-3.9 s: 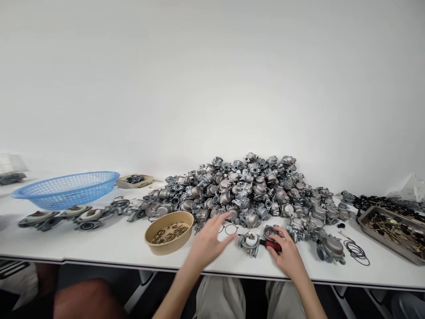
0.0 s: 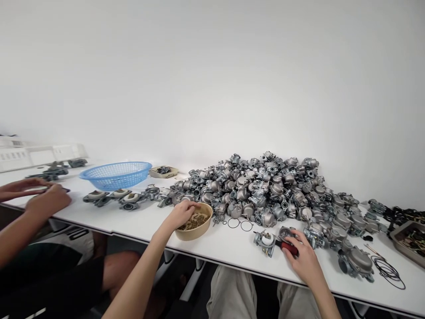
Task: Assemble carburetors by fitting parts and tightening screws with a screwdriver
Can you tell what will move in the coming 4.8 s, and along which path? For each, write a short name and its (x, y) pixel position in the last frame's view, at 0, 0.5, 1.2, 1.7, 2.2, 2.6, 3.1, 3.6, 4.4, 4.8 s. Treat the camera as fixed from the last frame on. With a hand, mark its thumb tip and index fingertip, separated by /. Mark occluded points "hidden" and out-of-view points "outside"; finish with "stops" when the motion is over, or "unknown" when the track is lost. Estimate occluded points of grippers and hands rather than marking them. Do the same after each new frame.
small brass screw: hidden hidden hidden hidden (220, 218) (234, 241) (231, 241) (231, 243) (252, 241) hidden
left hand: (193, 207)/(199, 207) (190, 211)/(196, 211) (190, 214)/(195, 215) (192, 210)/(197, 211) (219, 219)/(224, 220) (231, 242)/(233, 244) (229, 242)/(231, 244) (228, 243)/(230, 245) (246, 242)/(252, 244) (249, 246)/(254, 232)
right hand: (287, 246)/(283, 240) (287, 246)/(283, 240) (286, 246)/(283, 240) (286, 245)/(283, 239) (291, 239)/(289, 237) (298, 288)/(295, 308) (291, 296)/(286, 303) unknown

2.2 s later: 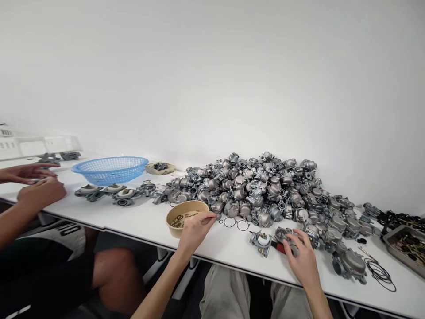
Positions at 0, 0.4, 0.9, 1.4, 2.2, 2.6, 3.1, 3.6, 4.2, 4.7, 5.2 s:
round metal carburetor bowl cover: (281, 235) (281, 235) (281, 235) (281, 235) (281, 235) (281, 235) (282, 231) (283, 225) (283, 218) (262, 230) (262, 231)
small brass screw: (217, 215) (230, 239) (228, 239) (227, 241) (248, 240) hidden hidden hidden hidden hidden hidden
left hand: (216, 217)/(221, 218) (227, 239)/(229, 242) (226, 239)/(227, 242) (225, 241)/(227, 243) (242, 240)/(248, 242) (245, 244)/(250, 231) (263, 253)/(265, 229) (264, 250)/(265, 229) (264, 249)/(265, 227) (264, 251)/(257, 217) (261, 251)/(258, 220)
right hand: (288, 239)/(286, 237) (293, 287)/(288, 307) (285, 294)/(279, 302) unknown

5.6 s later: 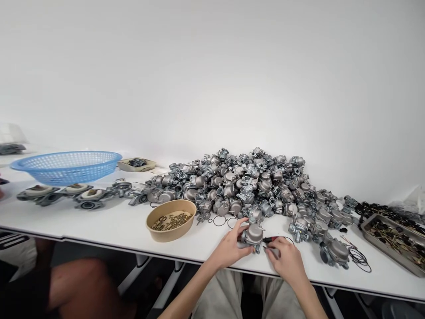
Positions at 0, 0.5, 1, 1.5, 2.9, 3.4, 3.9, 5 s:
left hand: (252, 250)/(249, 219) (250, 250)/(251, 222) (250, 250)/(252, 222) (251, 250)/(253, 223) (241, 217)/(241, 220) (248, 229)/(247, 230) (247, 233)/(248, 233) (257, 251)/(252, 232)
right hand: (269, 247)/(266, 248) (271, 232)/(270, 234) (267, 230)/(264, 230) (265, 231)/(260, 232) (261, 232)/(262, 233) (261, 233)/(263, 234) (261, 233)/(263, 234) (264, 239)/(263, 238)

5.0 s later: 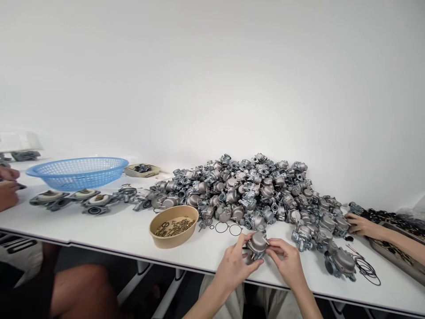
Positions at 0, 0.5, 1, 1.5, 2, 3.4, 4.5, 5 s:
metal carburetor body with white float: (254, 251) (255, 250) (251, 248) (247, 246) (247, 246) (246, 251) stops
round metal carburetor bowl cover: (259, 242) (259, 240) (255, 241) (254, 245) (254, 245) (256, 250) stops
red-handled screwdriver: hidden hidden (275, 249) (276, 249) (298, 247) (292, 257) (289, 258) (288, 258)
left hand: (259, 260)/(254, 239) (259, 261)/(253, 235) (254, 258)/(250, 237) (249, 259)/(252, 237) (248, 261)/(252, 236) (251, 265)/(257, 238) (253, 262)/(254, 237) (249, 266)/(254, 239)
right hand: (266, 247)/(265, 246) (265, 247)/(265, 247) (275, 248)/(269, 242) (281, 252)/(274, 249) (301, 246)/(300, 250) (293, 253)/(296, 253) (292, 249)/(289, 251) (290, 251)/(288, 251)

